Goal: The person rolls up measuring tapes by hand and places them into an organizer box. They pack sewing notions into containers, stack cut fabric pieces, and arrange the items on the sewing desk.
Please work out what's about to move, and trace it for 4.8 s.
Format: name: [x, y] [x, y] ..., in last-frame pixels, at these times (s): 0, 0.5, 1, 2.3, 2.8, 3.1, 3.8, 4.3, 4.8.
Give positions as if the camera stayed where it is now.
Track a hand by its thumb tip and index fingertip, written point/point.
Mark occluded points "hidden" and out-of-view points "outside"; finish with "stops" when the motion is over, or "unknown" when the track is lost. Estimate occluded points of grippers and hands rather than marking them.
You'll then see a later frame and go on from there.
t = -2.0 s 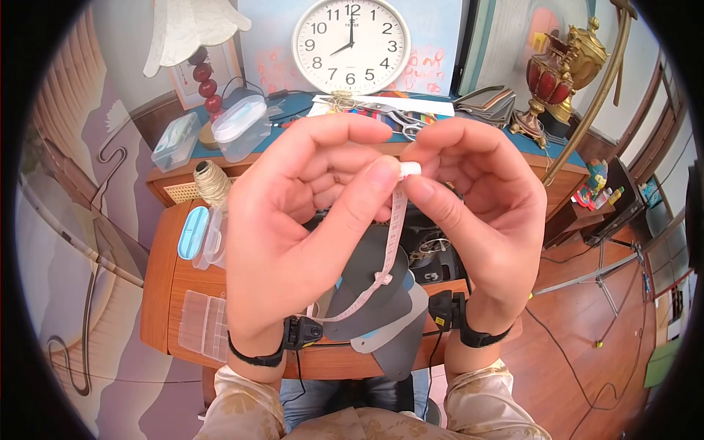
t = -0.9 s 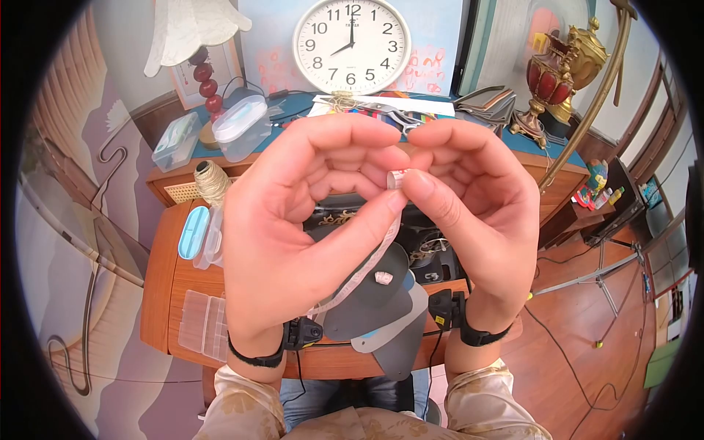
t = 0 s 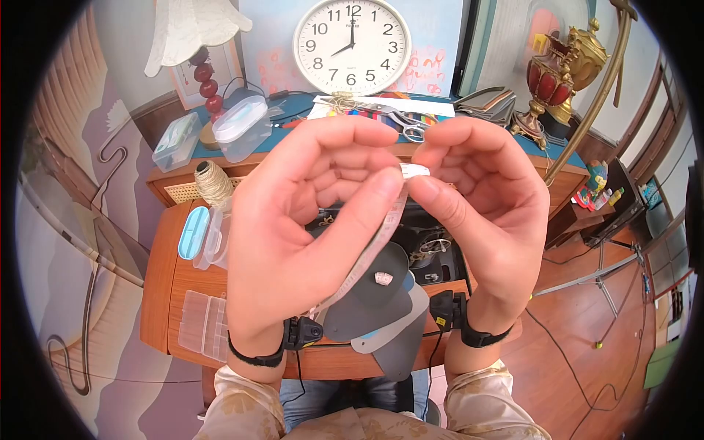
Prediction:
white and pink measuring tape: [412, 172] [398, 176] [397, 170] [396, 172] [403, 176] [403, 175] [401, 178] [408, 176] [402, 181]
left hand: [387, 190]/[379, 129] [387, 193]/[382, 130] [387, 187]/[377, 130] [389, 205]/[377, 143] [397, 207]/[388, 154] [393, 201]/[386, 152] [390, 203]/[384, 148] [395, 207]/[388, 150] [394, 206]/[394, 142]
right hand: [416, 192]/[431, 129] [415, 190]/[423, 130] [412, 195]/[422, 132] [420, 188]/[430, 127] [425, 187]/[438, 131] [427, 182]/[435, 129] [421, 189]/[430, 134] [432, 181]/[444, 124] [427, 194]/[439, 125]

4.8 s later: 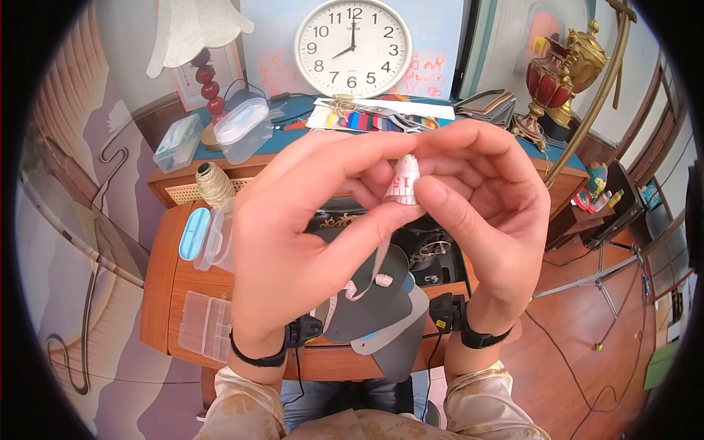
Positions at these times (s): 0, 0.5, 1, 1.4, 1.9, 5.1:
white and pink measuring tape: [404, 183] [397, 185] [403, 191] [403, 189] [398, 202] [380, 169]
left hand: [395, 208]/[395, 144] [389, 205]/[395, 159] [392, 203]/[395, 169] [394, 204]/[392, 171] [385, 215]/[389, 179] [371, 192]/[378, 162]
right hand: [428, 196]/[440, 128] [435, 193]/[435, 129] [435, 192]/[436, 130] [435, 192]/[436, 131] [430, 198]/[428, 137] [406, 169]/[392, 133]

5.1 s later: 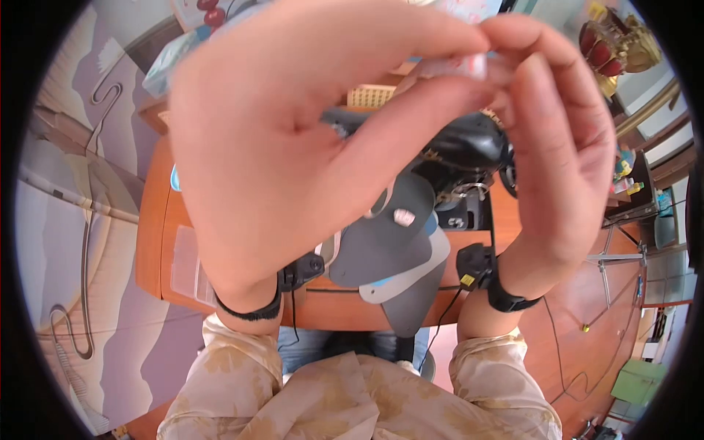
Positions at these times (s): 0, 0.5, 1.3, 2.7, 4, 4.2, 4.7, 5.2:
white and pink measuring tape: [462, 67] [484, 70] [491, 33] [496, 8] [488, 43] [501, 49] [496, 34] [487, 43]
left hand: [437, 103]/[462, 54] [456, 100]/[489, 27] outside [442, 46]/outside [440, 33]/outside [458, 38]/outside [446, 31]/outside [445, 28]/outside
right hand: [516, 77]/[486, 20] [540, 74]/[532, 10] [498, 89]/outside [525, 56]/outside [471, 76]/outside [472, 72]/outside [460, 75]/outside [459, 77]/outside

